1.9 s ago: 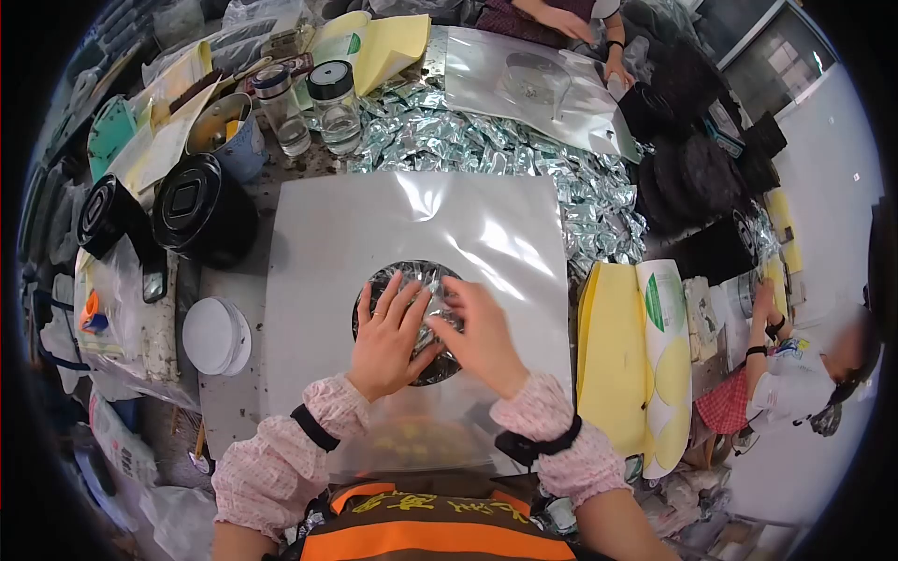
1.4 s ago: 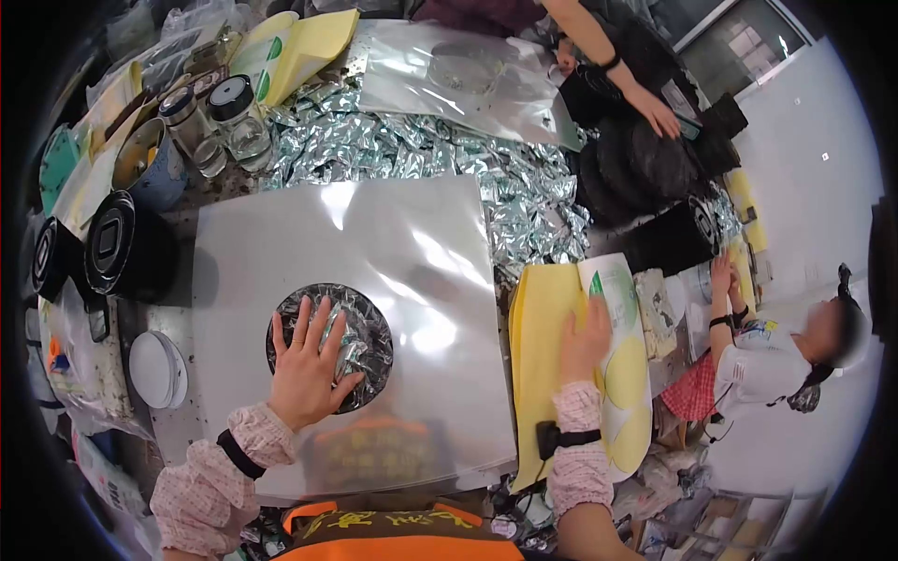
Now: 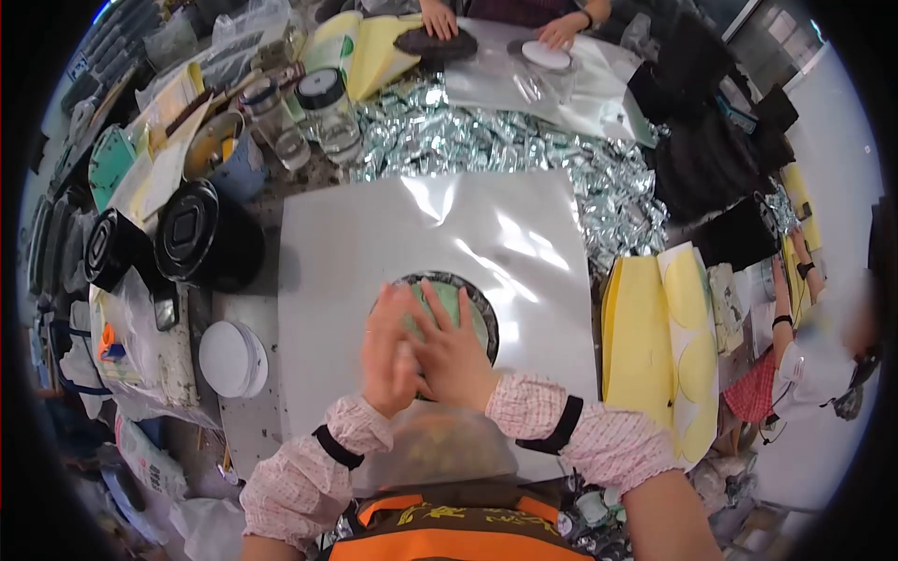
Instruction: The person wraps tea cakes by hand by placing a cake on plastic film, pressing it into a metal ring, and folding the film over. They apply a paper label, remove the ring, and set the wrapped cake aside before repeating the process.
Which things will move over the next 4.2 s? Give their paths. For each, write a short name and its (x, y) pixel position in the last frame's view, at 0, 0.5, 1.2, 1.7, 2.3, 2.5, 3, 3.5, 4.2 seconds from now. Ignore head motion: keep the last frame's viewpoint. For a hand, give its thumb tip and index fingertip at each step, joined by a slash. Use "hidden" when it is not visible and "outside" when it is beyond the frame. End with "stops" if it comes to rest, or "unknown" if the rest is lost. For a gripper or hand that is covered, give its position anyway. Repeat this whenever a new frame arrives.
round green label: (442, 325) (430, 358) (420, 373) hidden hidden hidden hidden hidden hidden
metal ring: (436, 334) (433, 339) (449, 372) (453, 375) (373, 452) (425, 335) stops
clear plastic film sheet: hidden hidden hidden (392, 362) (411, 351) (423, 338) (434, 332) (447, 301) (447, 301)
left hand: (413, 344)/(405, 297) (422, 326)/(418, 283) (372, 338)/(366, 319) (273, 484)/(275, 475) (305, 436)/(308, 440) (328, 446)/(328, 443) (239, 372)/(236, 363) (238, 372)/(230, 361) (249, 371)/(234, 361)
right hand: (404, 366)/(395, 310) (433, 313)/(429, 283) (511, 351)/(510, 328) (488, 400)/(503, 361) (427, 487)/(426, 471) (448, 416)/(461, 384) (580, 406)/(579, 388) (697, 204)/(694, 209) (736, 177)/(722, 191)

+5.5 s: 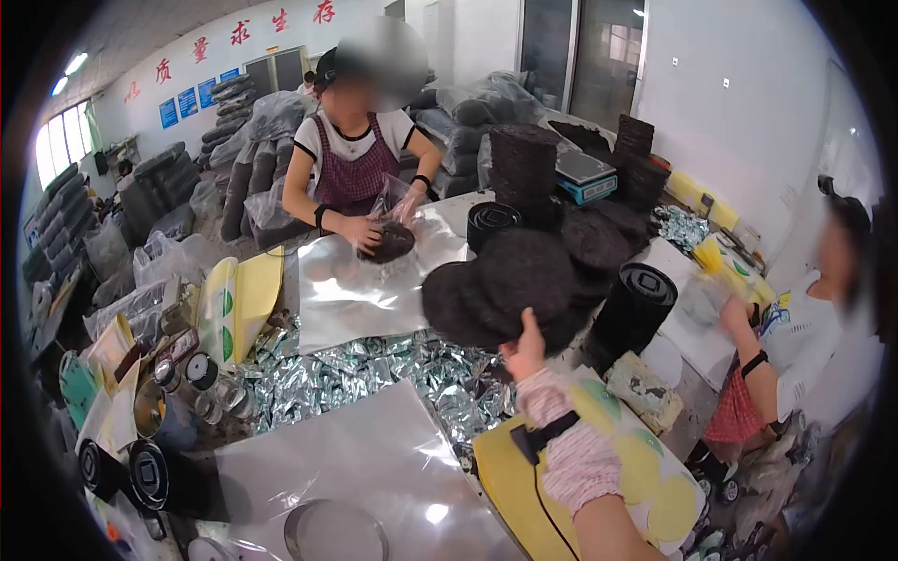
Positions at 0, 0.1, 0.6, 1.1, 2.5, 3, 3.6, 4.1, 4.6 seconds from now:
clear plastic film sheet: (351, 491) (351, 491) (351, 491) (351, 491) (351, 491) (351, 491) (351, 491) (351, 491) (334, 554)
white paper disc: (209, 551) (210, 560) (205, 558) (309, 550) hidden hidden hidden hidden hidden
dark round tea cake: (525, 275) (501, 315) (440, 355) (431, 365) (327, 541) (344, 537) hidden hidden hidden
dark round tea cake: (502, 292) (467, 311) (413, 372) (413, 372) (462, 339) (434, 351) (334, 538) stops
dark round tea cake: (463, 302) (405, 345) (368, 388) stops
round black plastic tray: (149, 474) (149, 474) (149, 474) (149, 474) (320, 544) (335, 540) hidden hidden hidden
left hand: outside outside outside outside outside (370, 559)/(363, 523) (299, 537)/(285, 515) (335, 548)/(345, 517) outside
right hand: (514, 316)/(502, 325) (472, 347)/(464, 356) (497, 360)/(497, 375) (425, 406)/(427, 377) (495, 356)/(506, 347) (465, 380)/(470, 368) outside/(294, 527) outside/(316, 529) outside/(306, 522)

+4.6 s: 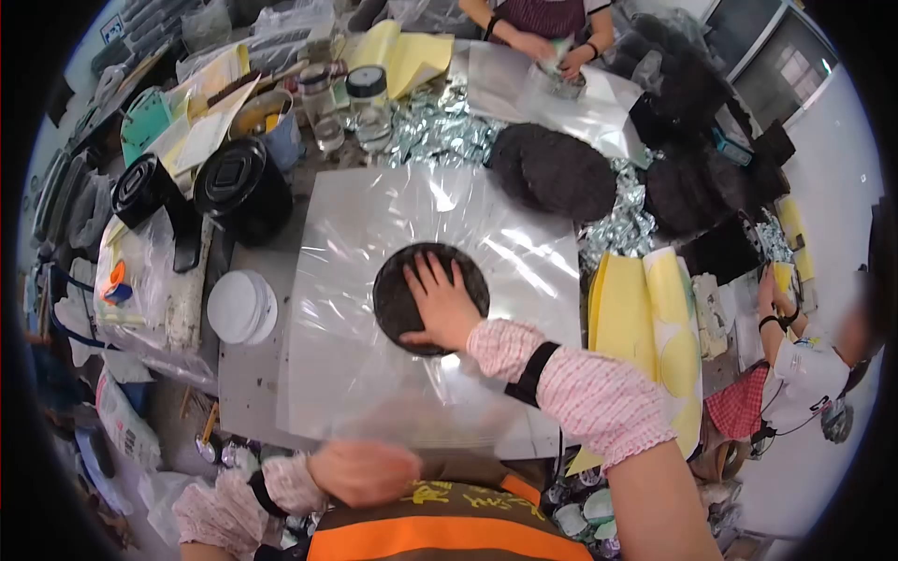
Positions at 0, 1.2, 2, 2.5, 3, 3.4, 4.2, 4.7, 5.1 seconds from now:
clear plastic film sheet: (432, 309) (440, 280) (427, 326) (425, 333) (420, 334) (426, 328) (423, 323) (417, 321) (413, 318)
dark round tea cake: (431, 299) (432, 316) stops
small silver foil packet: hidden hidden hidden hidden (641, 231) (587, 225) (455, 330) stops
yellow label backing sheet: (673, 344) (673, 344) (673, 344) (673, 344) (673, 344) (673, 344) (668, 332) (643, 332) (623, 346)
left hand: (385, 486)/(401, 479) (435, 352)/(423, 304) (423, 324)/(424, 297) (456, 344)/(445, 293) (457, 348)/(445, 295) (447, 336)/(444, 290) (456, 344)/(449, 291) stops
right hand: (404, 338)/(410, 267) (459, 315)/(477, 261) (439, 312)/(445, 307) (608, 248)/(612, 243) (642, 238)/(649, 230) (584, 245)/(590, 226) (686, 339)/(691, 345) (663, 350)/(671, 346) (669, 432)/(675, 429)

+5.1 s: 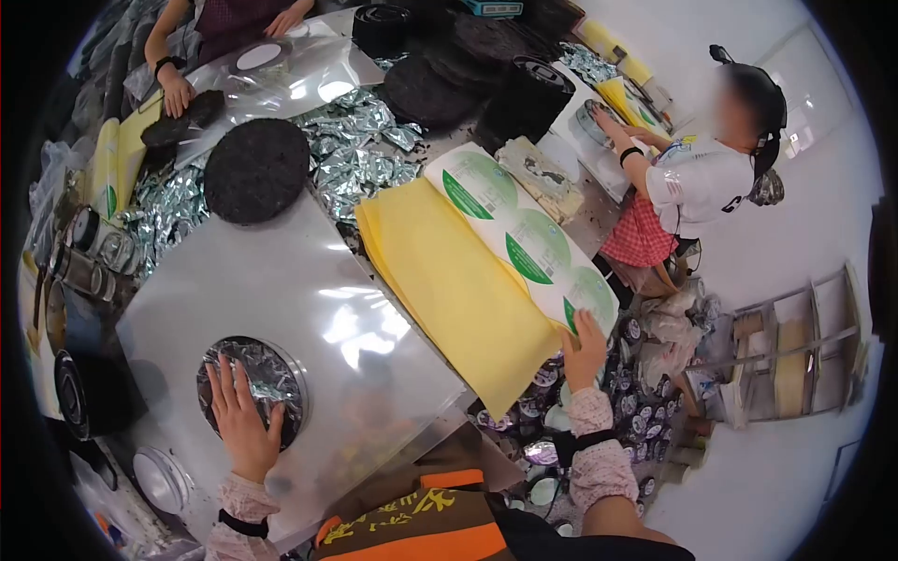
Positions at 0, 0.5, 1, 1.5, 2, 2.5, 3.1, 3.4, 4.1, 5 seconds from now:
metal ring: (254, 394) (254, 394) (254, 394) (254, 394) (254, 394) (246, 402) (285, 387) (292, 411) (284, 453) (235, 375)
clear plastic film sheet: (250, 394) (250, 394) (250, 394) (245, 393) (229, 398) (233, 410) (231, 417) (221, 428) hidden hidden
dark round tea cake: (250, 394) (250, 394) (250, 394) (246, 394) (229, 398) (233, 410) (231, 417) (221, 428) hidden hidden
round green label: (589, 302) (589, 303) (624, 301) (239, 402) (227, 398) (238, 410) (231, 415) (222, 428) hidden hidden
clear plastic film sheet: hidden hidden hidden hidden hidden hidden hidden (226, 388) (242, 386) (260, 367)
right hand: (568, 325)/(573, 317) (583, 325)/(585, 318) (632, 330)/(633, 333) (293, 432)/(251, 388) (233, 422)/(201, 383) (221, 355)/(209, 337) (298, 361)/(290, 341) (297, 381)/(295, 373) (340, 484)/(332, 459) (339, 273)/(340, 260)

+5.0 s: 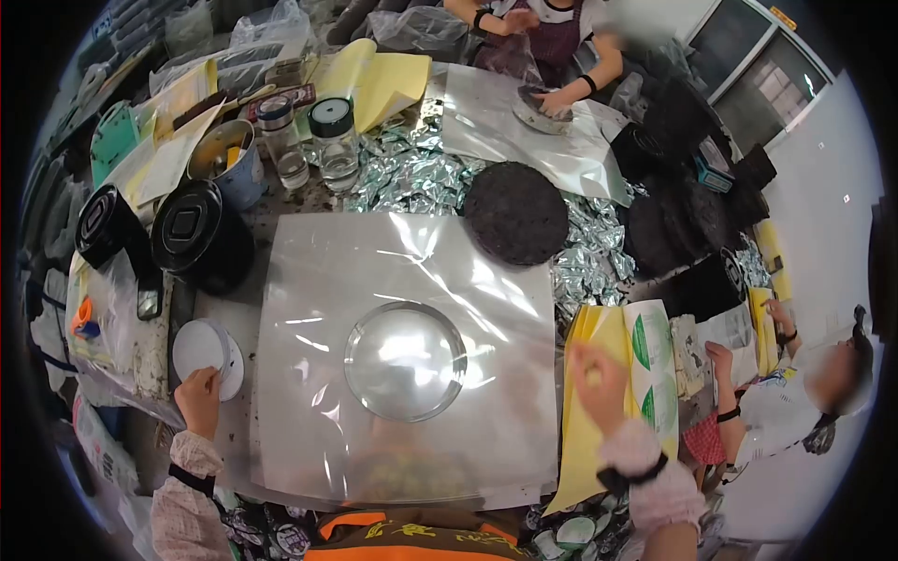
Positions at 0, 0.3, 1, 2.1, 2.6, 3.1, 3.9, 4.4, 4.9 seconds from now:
dark round tea cake: (515, 212) (515, 213) (520, 230) (406, 364) (405, 361) hidden hidden hidden hidden
dark round tea cake: hidden hidden (510, 217) (510, 217) (515, 221) (391, 363) (377, 358) (392, 378) (391, 382)
round black plastic tray: (188, 224) (188, 224) (187, 223) (423, 335) (408, 359) hidden hidden hidden hidden
white paper disc: (201, 355) (199, 351) (413, 353) hidden hidden hidden hidden hidden hidden
left hand: (215, 376)/(212, 370) (215, 370)/(211, 367) (198, 259)/(197, 257) (437, 379)/(445, 331) (434, 392)/(446, 345) (344, 323)/(359, 302) (399, 382)/(427, 352) (339, 356)/(336, 323) (268, 355)/(261, 332)
right hand: (572, 356)/(574, 346) (545, 233)/(569, 227) (560, 263)/(556, 256) (461, 365)/(475, 335) (536, 272)/(533, 236) (454, 405)/(431, 382) (374, 419)/(372, 365) (371, 409)/(359, 353) unknown

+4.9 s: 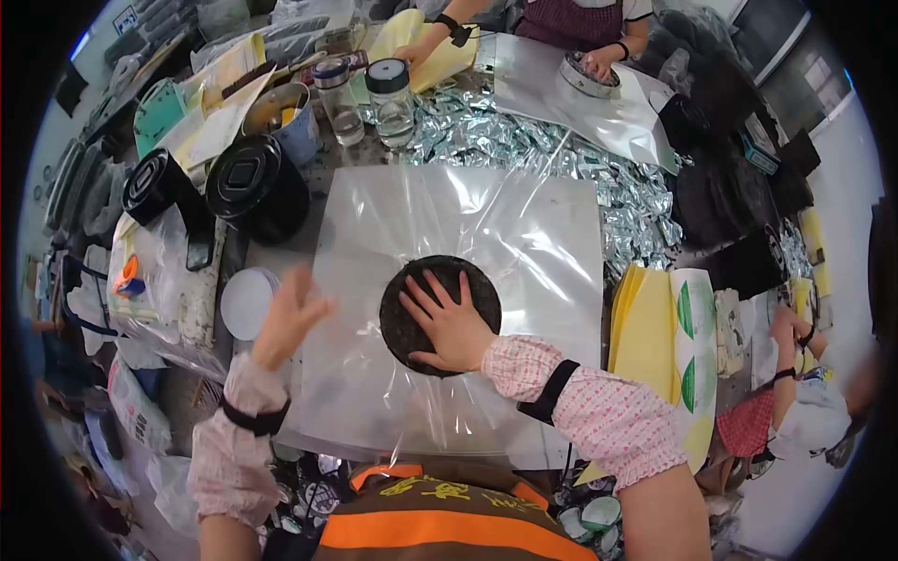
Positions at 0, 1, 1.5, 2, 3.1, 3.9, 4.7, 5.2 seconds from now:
dark round tea cake: (442, 315) (440, 319) (468, 305) (458, 269) (474, 292) (470, 305) (484, 320) (493, 326)
small silver foil packet: hidden hidden hidden hidden (625, 217) (634, 238) (477, 327) (486, 338)
clear plastic film sheet: (452, 316) (496, 309) (459, 282) (449, 323) (442, 341) (444, 334) (432, 325) (432, 324)
left hand: (319, 297)/(314, 275) (438, 345)/(433, 323) (440, 340)/(420, 293) (467, 329)/(462, 286) (479, 356)/(471, 303) (468, 346)/(472, 297) (467, 345)/(476, 303) (463, 344)/(482, 313)

